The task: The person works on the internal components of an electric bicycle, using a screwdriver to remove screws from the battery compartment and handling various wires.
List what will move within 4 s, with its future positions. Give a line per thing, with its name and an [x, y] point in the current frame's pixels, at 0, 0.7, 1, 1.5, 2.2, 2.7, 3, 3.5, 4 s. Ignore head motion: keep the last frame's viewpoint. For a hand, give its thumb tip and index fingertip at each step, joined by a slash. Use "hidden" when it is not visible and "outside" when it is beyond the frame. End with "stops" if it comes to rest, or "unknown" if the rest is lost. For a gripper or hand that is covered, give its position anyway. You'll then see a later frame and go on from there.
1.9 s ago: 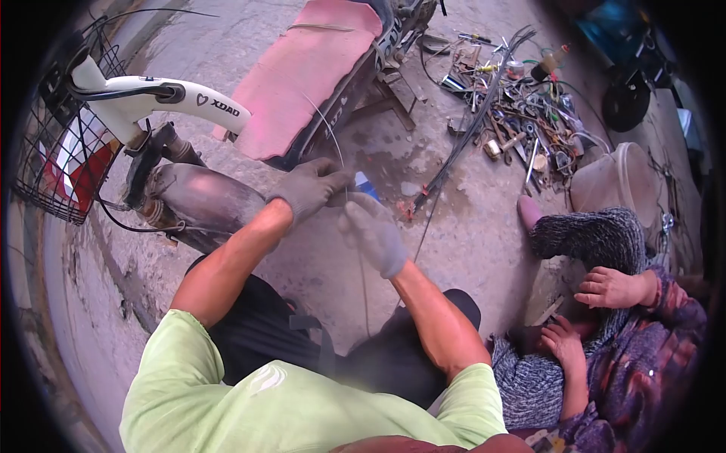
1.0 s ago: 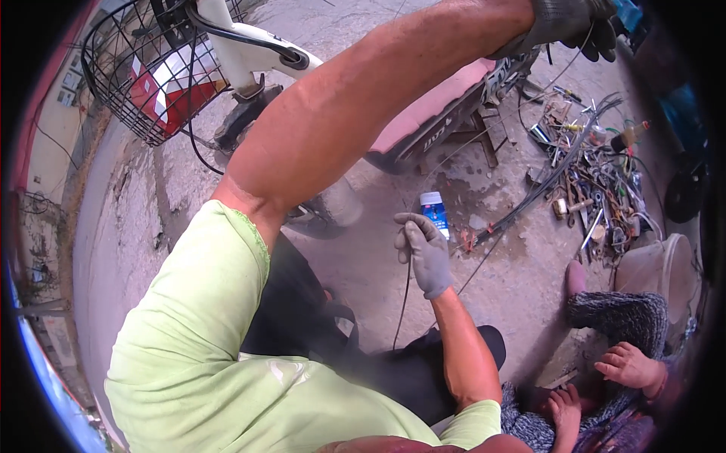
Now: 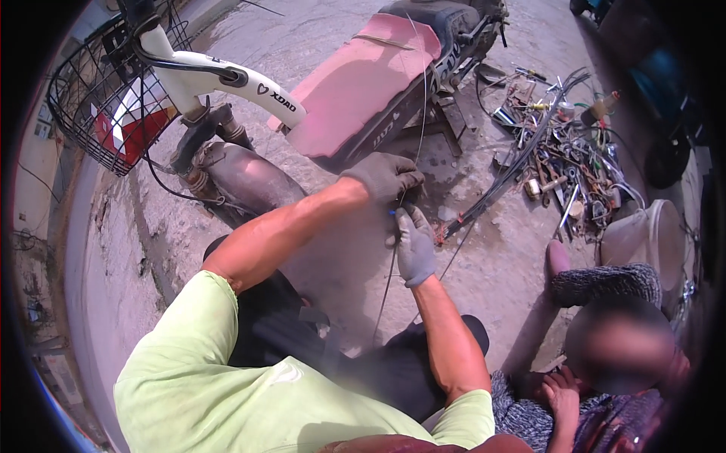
thin brake cable with black sheath: [400, 215] [370, 246] [381, 258] [389, 250] [382, 277] [383, 246] [384, 244] [422, 239] [432, 239]
right hand: [401, 210]/[393, 208] [360, 233]/[352, 230] [367, 240]/[362, 240] [382, 217]/[371, 218] [385, 226]/[381, 220] [384, 216]/[378, 216] [386, 217]/[374, 217] [438, 199]/[423, 191] [446, 201]/[434, 192]

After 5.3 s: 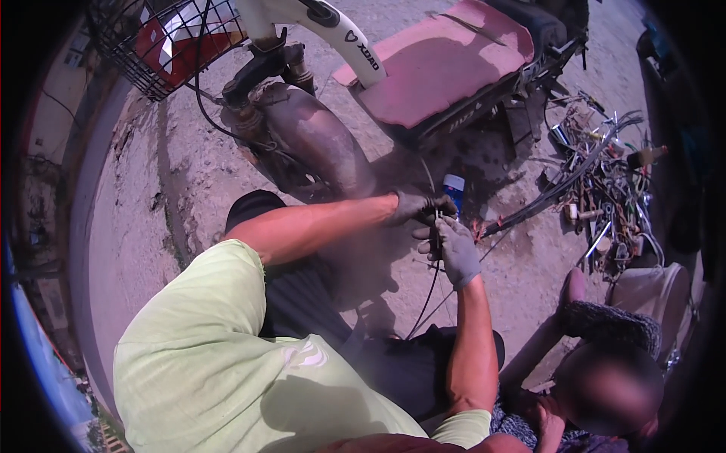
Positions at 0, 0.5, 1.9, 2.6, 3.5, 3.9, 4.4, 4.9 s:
thin brake cable with black sheath: [438, 243] [434, 241] [454, 241] [417, 242] [421, 229] [452, 230] [439, 252] [443, 253]
left hand: [451, 198]/[457, 211] [445, 213]/[450, 226] [464, 213]/[462, 224] [453, 184]/[452, 202] [423, 157]/[439, 156] [440, 149]/[454, 156] [427, 167]/[439, 175] [429, 175]/[437, 180]
right hand: [440, 221]/[428, 219] [439, 221]/[425, 221] [453, 231]/[442, 233] [419, 306]/[439, 289] [620, 358]/[599, 338] [662, 273]/[642, 267] [648, 293]/[631, 292] [653, 280]/[637, 277]

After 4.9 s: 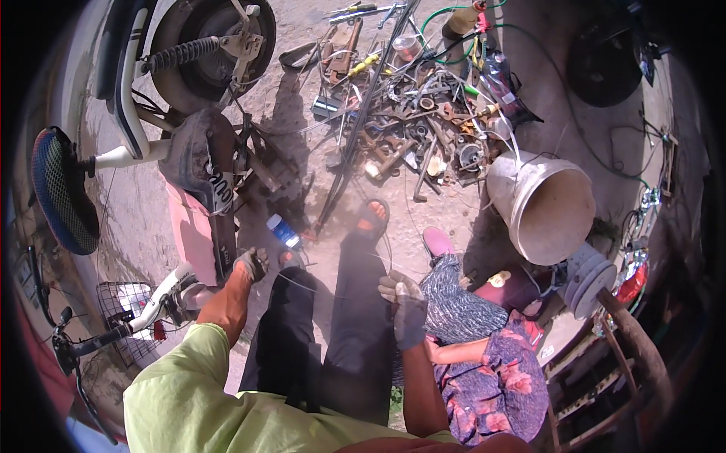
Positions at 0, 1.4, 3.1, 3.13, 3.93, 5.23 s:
thin brake cable with black sheath: [289, 281] [299, 276] [298, 276] [298, 274] [298, 274] [304, 265]
left hand: [255, 246]/[259, 250] [257, 248]/[262, 249] [263, 248]/[271, 250] [263, 247]/[271, 249] [260, 245]/[267, 249] [268, 246]/[278, 246]
right hand: [400, 284]/[393, 274] [469, 236]/[471, 225] [494, 238]/[498, 228] [494, 237]/[500, 226] [457, 215]/[461, 199] [428, 120]/[429, 109]

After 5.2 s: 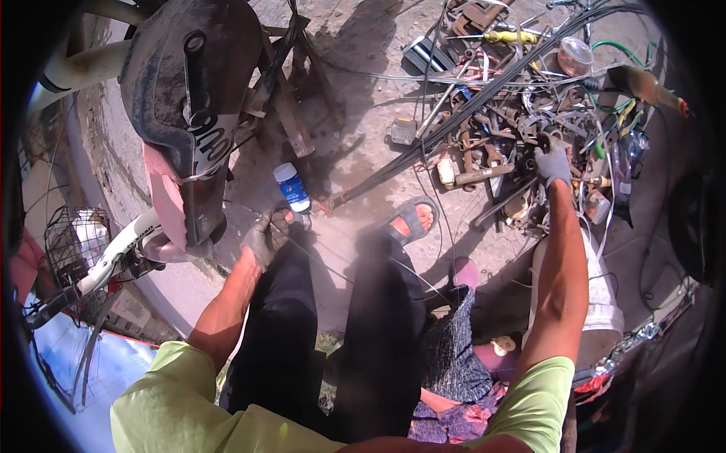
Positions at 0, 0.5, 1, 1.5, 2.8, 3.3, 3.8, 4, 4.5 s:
thin brake cable with black sheath: [306, 251] [303, 250] [302, 251] [303, 253] [304, 256] [300, 255] [299, 261] [292, 267] [282, 275]
small metal tool with blue lanyard: hidden hidden hidden hidden [492, 138] [487, 139] [348, 257] [327, 240] [339, 210]
left hand: [266, 211]/[279, 215] [265, 213]/[279, 218] [268, 215]/[281, 221] [270, 218]/[281, 221] [268, 218]/[281, 221] [269, 216]/[283, 223] [265, 224]/[279, 231] [262, 231]/[275, 237] [262, 239]/[273, 246]
right hand: [536, 147]/[542, 133] [497, 195]/[502, 180] [487, 196]/[499, 182] [492, 175]/[503, 165] [477, 145]/[491, 130] [483, 142]/[487, 143] [359, 280]/[360, 277] [342, 276]/[341, 271] [362, 238]/[382, 222]

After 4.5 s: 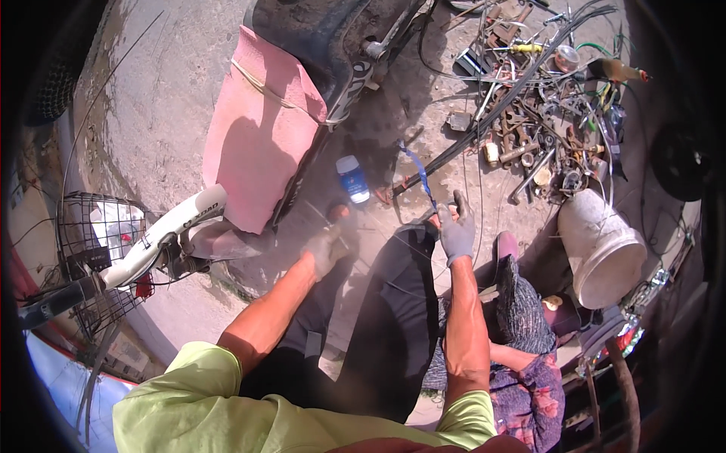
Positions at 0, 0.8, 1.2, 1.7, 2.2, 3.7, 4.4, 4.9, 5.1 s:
thin brake cable with black sheath: [357, 260] [365, 239] [364, 243] [366, 253] [369, 254] [336, 246] [341, 240] [336, 247] [344, 237]
small metal tool with blue lanyard: [424, 181] [430, 140] [430, 140] [430, 140] [431, 140] [330, 236] [301, 223] [325, 252] [328, 239]
left hand: [334, 225]/[347, 231] [344, 210]/[357, 219] [341, 211]/[356, 222] [339, 219]/[353, 228] [342, 224]/[355, 227] [327, 238]/[344, 233] [338, 215]/[351, 211] [329, 222]/[334, 226] [342, 228]/[347, 227]
right hand: [444, 206]/[456, 192] [529, 170]/[525, 175] [536, 184]/[528, 187] [520, 180]/[526, 174] [432, 167]/[443, 163] [341, 249]/[339, 258] [342, 247]/[338, 256] [362, 238]/[362, 247] [366, 236]/[368, 245]

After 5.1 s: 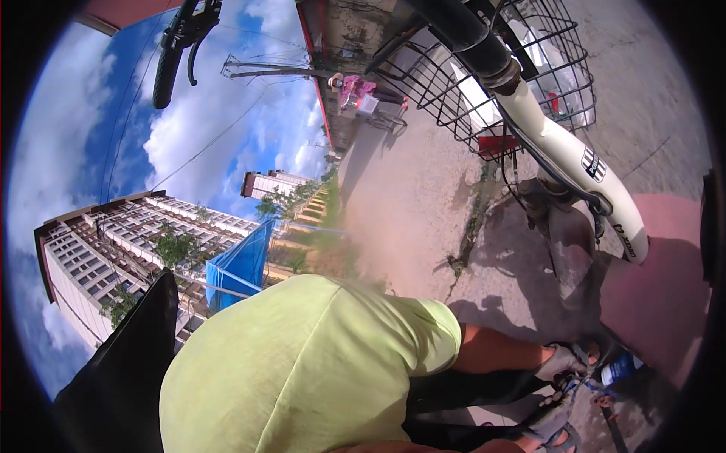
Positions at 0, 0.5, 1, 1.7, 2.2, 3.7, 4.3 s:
small metal tool with blue lanyard: [581, 385] [582, 393] [597, 389] [598, 379] hidden [589, 387] [597, 381]
left hand: [583, 377]/[583, 380] [588, 370]/[590, 374] [577, 370]/[580, 373] [583, 365]/[589, 370] [597, 380]/[602, 385] [591, 367]/[594, 360] [563, 346]/[556, 355]
right hand: [569, 393]/[559, 399] [572, 385]/[562, 382] [569, 391]/[561, 385] [569, 390]/[559, 384] [550, 394]/[559, 392] [569, 387]/[575, 376] [571, 390]/[574, 377]

